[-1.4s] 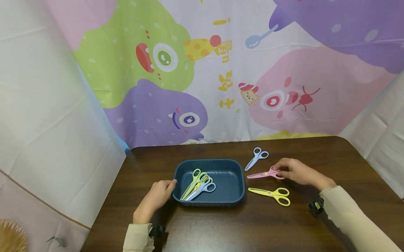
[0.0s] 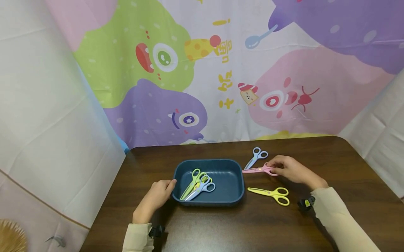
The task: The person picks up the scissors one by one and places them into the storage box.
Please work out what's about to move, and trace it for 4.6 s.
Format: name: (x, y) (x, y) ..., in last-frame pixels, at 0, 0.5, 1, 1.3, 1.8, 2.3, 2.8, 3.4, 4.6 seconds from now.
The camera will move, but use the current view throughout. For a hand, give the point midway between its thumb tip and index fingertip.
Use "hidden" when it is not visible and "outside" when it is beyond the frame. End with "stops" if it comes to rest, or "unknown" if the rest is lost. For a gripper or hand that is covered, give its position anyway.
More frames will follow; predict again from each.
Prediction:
pink scissors: (262, 169) (263, 167) (265, 164) (265, 162) (261, 160) (258, 159) (251, 157) (245, 156) (232, 158)
right hand: (263, 166) (266, 164) (268, 161) (267, 160) (264, 157) (261, 155) (254, 155) (248, 153) (237, 155)

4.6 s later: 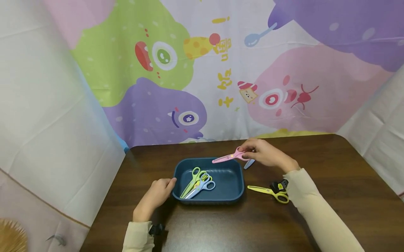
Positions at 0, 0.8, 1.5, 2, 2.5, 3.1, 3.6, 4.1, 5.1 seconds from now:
pink scissors: (232, 157) (224, 158) (216, 161) (209, 165) (206, 173) (205, 176) (202, 180) (201, 182) (201, 185)
right hand: (236, 153) (228, 153) (219, 154) (212, 158) (210, 162) (207, 165) (203, 169) (201, 172) (203, 175)

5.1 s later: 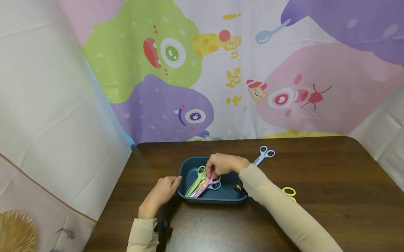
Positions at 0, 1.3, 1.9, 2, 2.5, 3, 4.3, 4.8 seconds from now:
pink scissors: (206, 184) (207, 185) (207, 185) (207, 185) (208, 186) (218, 195) stops
right hand: (209, 174) (208, 176) (210, 175) (210, 175) (209, 174) (208, 169) (229, 164) (241, 167)

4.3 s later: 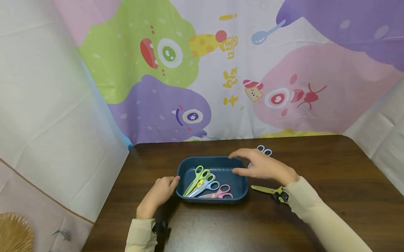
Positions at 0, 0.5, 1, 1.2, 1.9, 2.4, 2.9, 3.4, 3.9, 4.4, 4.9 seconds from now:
yellow scissors: (271, 191) (271, 191) (271, 191) (271, 191) (271, 191) (271, 191) (271, 191) (271, 191) (271, 191) (280, 187) (282, 187)
right hand: (227, 163) (238, 167) (250, 171) (255, 173) (268, 179) (274, 180) (276, 182) (276, 186) (277, 188) (277, 189) (277, 192)

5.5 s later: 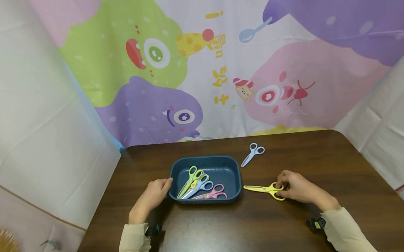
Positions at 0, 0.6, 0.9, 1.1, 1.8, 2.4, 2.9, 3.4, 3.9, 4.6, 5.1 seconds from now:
yellow scissors: (267, 190) (267, 186) (268, 185) (267, 182) (268, 175) (271, 162) (261, 156) (254, 154) (245, 152) (231, 153) (224, 154)
right hand: (270, 189) (271, 184) (271, 183) (271, 181) (271, 174) (273, 163) (264, 156) (257, 153) (249, 151) (235, 151) (228, 150)

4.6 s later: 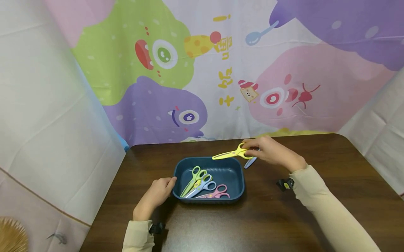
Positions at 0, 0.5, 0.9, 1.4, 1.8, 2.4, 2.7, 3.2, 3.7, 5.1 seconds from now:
yellow scissors: (235, 153) (228, 154) (221, 154) (212, 157) (206, 162) (203, 168) (202, 171) (201, 173) (199, 176) (201, 185)
right hand: (239, 152) (232, 151) (225, 149) (216, 152) (210, 156) (206, 162) (206, 164) (205, 166) (203, 169) (204, 177)

